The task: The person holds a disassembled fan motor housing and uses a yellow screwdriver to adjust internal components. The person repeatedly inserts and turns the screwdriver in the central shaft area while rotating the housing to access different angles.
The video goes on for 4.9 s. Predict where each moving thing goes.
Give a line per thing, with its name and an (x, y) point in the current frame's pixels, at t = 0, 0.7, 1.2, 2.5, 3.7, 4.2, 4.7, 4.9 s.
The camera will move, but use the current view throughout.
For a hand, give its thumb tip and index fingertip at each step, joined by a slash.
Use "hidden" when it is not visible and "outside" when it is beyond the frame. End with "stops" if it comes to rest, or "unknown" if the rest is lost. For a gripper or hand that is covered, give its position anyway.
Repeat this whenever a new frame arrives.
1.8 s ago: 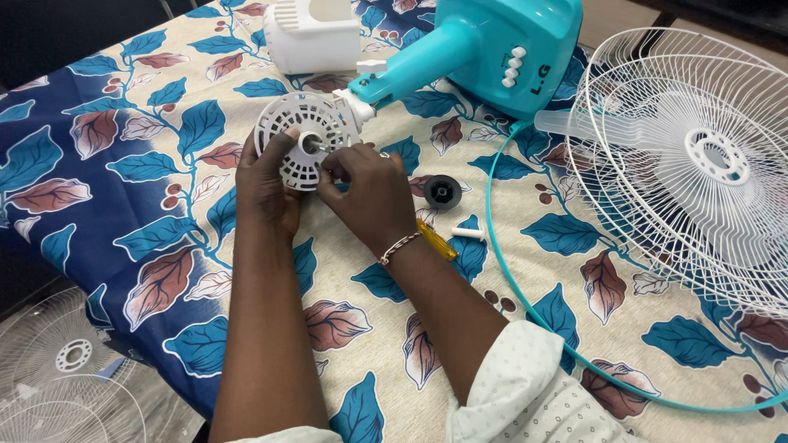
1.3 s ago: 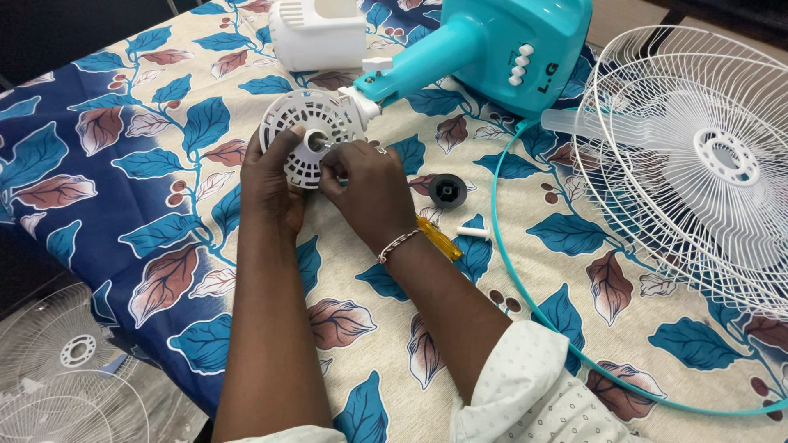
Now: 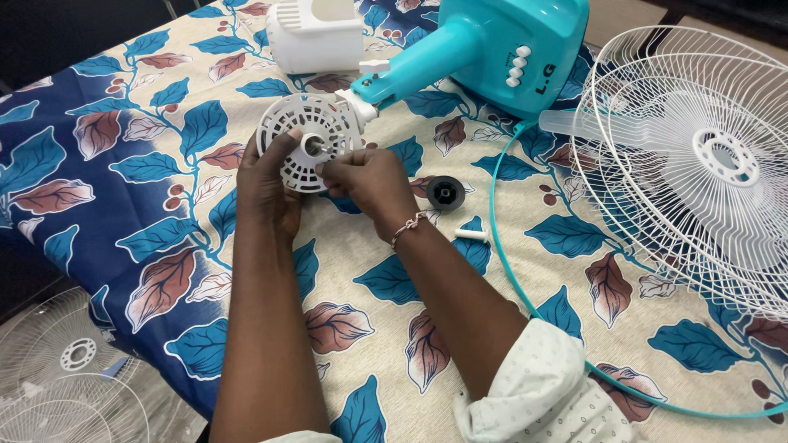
yellow screwdriver: (437, 240) (437, 240) (437, 240) (437, 240) (437, 240) (437, 240) (437, 240) (425, 226)
right hand: (322, 169)/(326, 177) (321, 169)/(330, 169) (320, 175)/(327, 166) (318, 169)/(329, 169) (316, 165)/(328, 166) (331, 170)/(335, 162) (406, 226)/(408, 192) (416, 219)/(421, 202)

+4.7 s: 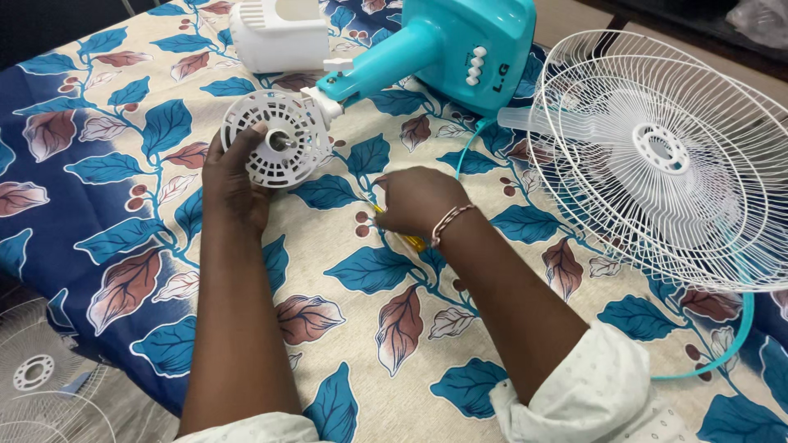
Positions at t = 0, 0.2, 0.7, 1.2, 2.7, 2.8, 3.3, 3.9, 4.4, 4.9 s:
yellow screwdriver: (394, 226) (392, 212) (317, 197) (284, 185) (241, 189) (241, 189) hidden hidden (260, 191) (242, 168)
right hand: (379, 221)/(380, 188) (388, 214)/(394, 197) (321, 187)/(318, 169) (316, 181)/(314, 167) (296, 192)/(299, 175) (298, 192)/(303, 176) (296, 185)/(297, 174) (290, 197)/(303, 198) (295, 197)/(317, 176) (295, 186)/(292, 162)

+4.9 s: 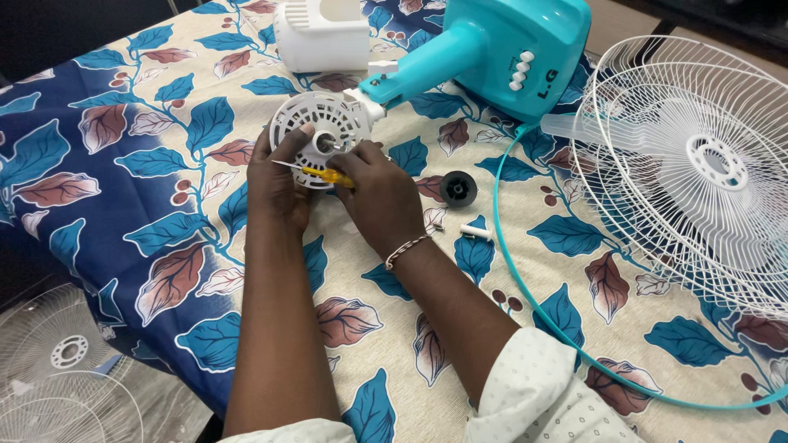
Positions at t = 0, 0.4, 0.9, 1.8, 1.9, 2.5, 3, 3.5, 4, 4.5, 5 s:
yellow screwdriver: (320, 174) (321, 166) (339, 160) (345, 156) (345, 157) (339, 159) (332, 161) (329, 150) stops
right hand: (333, 187)/(332, 163) (329, 182)/(348, 157) (343, 175)/(354, 159) (351, 172)/(356, 151) (351, 171)/(355, 150) (347, 174)/(351, 152) (340, 175)/(342, 155) (338, 166)/(344, 157) (344, 168)/(344, 146) (332, 161)/(344, 144) (335, 167)/(343, 139)

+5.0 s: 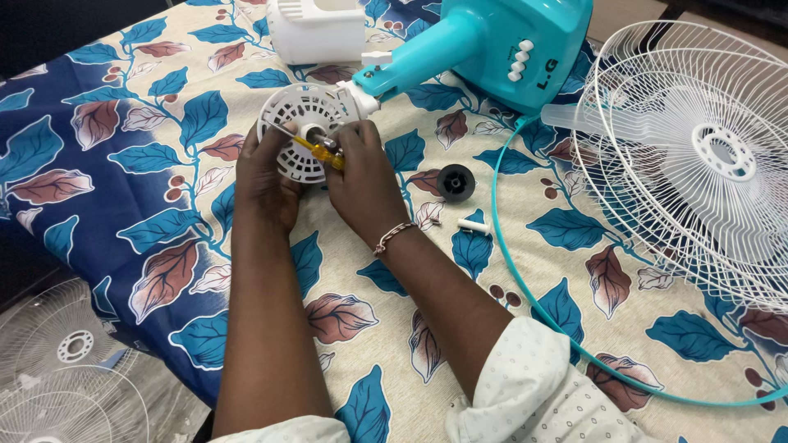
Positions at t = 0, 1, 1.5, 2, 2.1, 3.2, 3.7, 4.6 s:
yellow screwdriver: (315, 149) (325, 161) (358, 179) (362, 181) (362, 182) (334, 170) (334, 171) hidden
right hand: (328, 166)/(335, 138) (337, 180)/(343, 145) (360, 193)/(368, 167) (363, 190)/(370, 174) (363, 191)/(370, 175) (328, 168)/(349, 170) (322, 180)/(355, 157) (328, 162)/(351, 173)

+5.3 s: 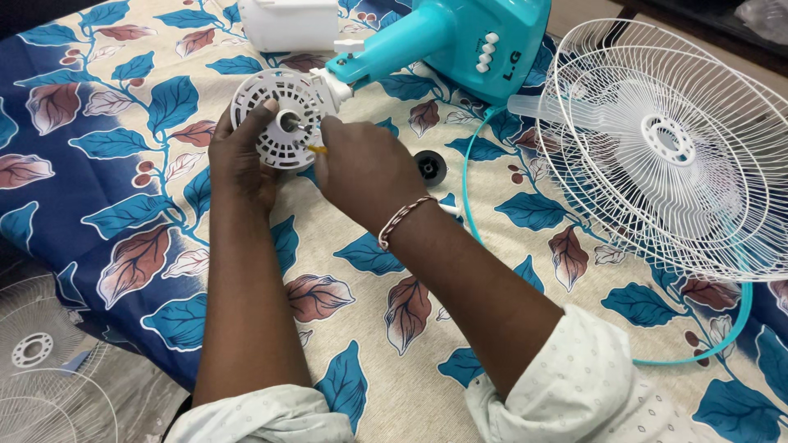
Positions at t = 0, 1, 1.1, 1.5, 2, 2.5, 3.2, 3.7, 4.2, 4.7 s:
right hand: (320, 151)/(335, 146) (323, 148)/(337, 124) (317, 142)/(334, 131) (321, 140)/(330, 127) (311, 139)/(327, 130) (311, 144)/(330, 141) (308, 148)/(335, 127) (308, 132)/(339, 133) (319, 149)/(338, 150) (326, 143)/(323, 174)

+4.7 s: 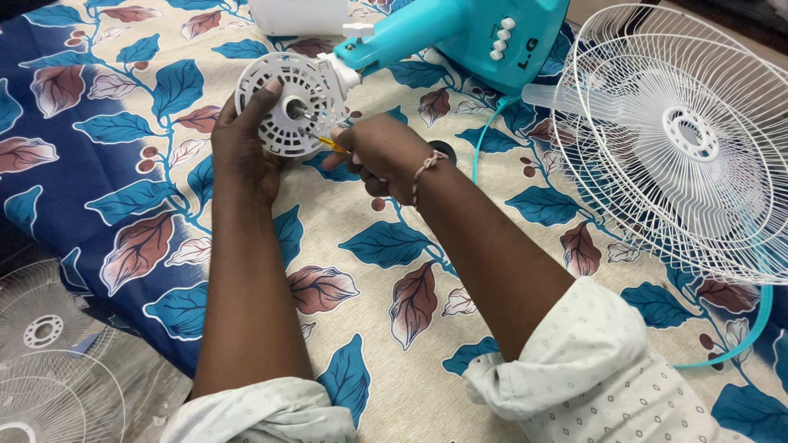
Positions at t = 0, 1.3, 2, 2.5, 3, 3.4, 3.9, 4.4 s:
yellow screwdriver: (334, 145) (365, 187) (373, 219) stops
right hand: (332, 131)/(329, 164) (361, 190)/(367, 177) (443, 209)/(435, 201) (418, 199)/(424, 193) (340, 108)/(340, 101) (334, 105)/(335, 98) (326, 106)/(329, 95) (322, 104)/(325, 96)

